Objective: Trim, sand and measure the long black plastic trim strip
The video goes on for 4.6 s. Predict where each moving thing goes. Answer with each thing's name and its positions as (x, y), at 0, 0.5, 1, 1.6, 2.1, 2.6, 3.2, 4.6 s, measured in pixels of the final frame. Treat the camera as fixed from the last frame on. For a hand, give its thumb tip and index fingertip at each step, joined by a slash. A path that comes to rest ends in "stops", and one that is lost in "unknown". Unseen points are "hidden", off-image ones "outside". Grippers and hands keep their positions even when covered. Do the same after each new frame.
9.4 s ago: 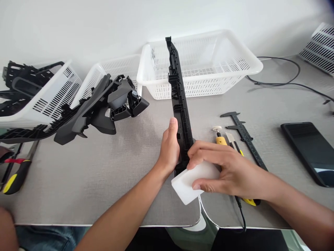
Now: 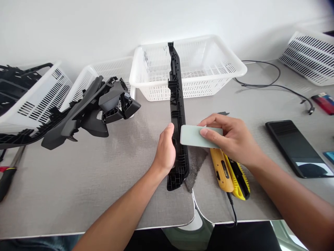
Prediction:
long black plastic trim strip: hidden (182, 120) (185, 120) (185, 117) (185, 127) (182, 130) (182, 140) (185, 145)
pale green and white sanding block: (201, 137) (202, 139) (199, 139) (202, 130) (213, 111) (205, 117) (214, 126) (210, 127)
right hand: (196, 131)/(198, 135) (198, 128)/(201, 132) (195, 133)/(197, 135) (201, 122)/(201, 123) (216, 109)/(216, 106) (208, 116)/(207, 108) (212, 119)/(208, 104) (216, 120)/(203, 118)

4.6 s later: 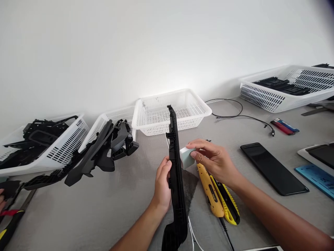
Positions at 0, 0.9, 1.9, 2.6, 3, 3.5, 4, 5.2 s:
long black plastic trim strip: (176, 173) (175, 171) (181, 173) (184, 180) (187, 183) (190, 192) stops
pale green and white sanding block: (188, 157) (197, 138) (196, 158) (193, 160) (203, 164) (201, 158) (204, 149) (190, 170)
left hand: (172, 159)/(175, 164) (172, 159)/(176, 162) (178, 161)/(184, 161) (182, 166)/(186, 161) (186, 170)/(185, 163) (195, 175)/(199, 166) (193, 178)/(192, 184) (181, 162)/(190, 161)
right hand: (190, 152)/(184, 150) (205, 138)/(201, 130) (191, 149)/(190, 142) (188, 151)/(191, 146) (194, 150)/(194, 146) (194, 147)/(193, 142) (199, 138)/(198, 134) (184, 159)/(185, 156)

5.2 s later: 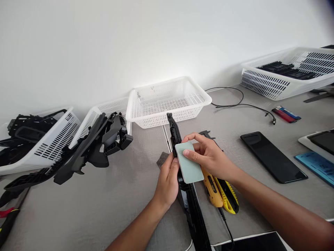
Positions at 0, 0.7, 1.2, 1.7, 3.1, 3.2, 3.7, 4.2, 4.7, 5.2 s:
long black plastic trim strip: (187, 187) (174, 185) (173, 185) (172, 181) (165, 182) (163, 180) (161, 178) (161, 179) (181, 176) (180, 177)
pale green and white sanding block: (189, 162) (192, 190) (200, 212) (196, 167) (181, 173) (181, 173) (181, 173) (181, 173) hidden hidden
yellow corded rotary tool: (211, 185) (211, 185) (211, 185) (211, 185) (211, 185) (211, 185) (196, 174) (190, 167) (191, 161) (190, 162)
left hand: (179, 154)/(188, 153) (158, 149)/(167, 149) (158, 148)/(164, 152) (161, 144)/(167, 153) (152, 145)/(168, 141) (149, 146)/(165, 141) (147, 146)/(165, 140) (150, 146)/(165, 140) (199, 170)/(193, 156) (201, 173)/(195, 160)
right hand: (182, 151)/(183, 148) (180, 182)/(185, 170) (187, 216)/(186, 189) (186, 155)/(187, 150) (191, 161)/(191, 150) (193, 163)/(191, 150) (187, 155)/(181, 137) (184, 142)/(185, 146) (190, 135)/(193, 139) (189, 137)/(192, 141)

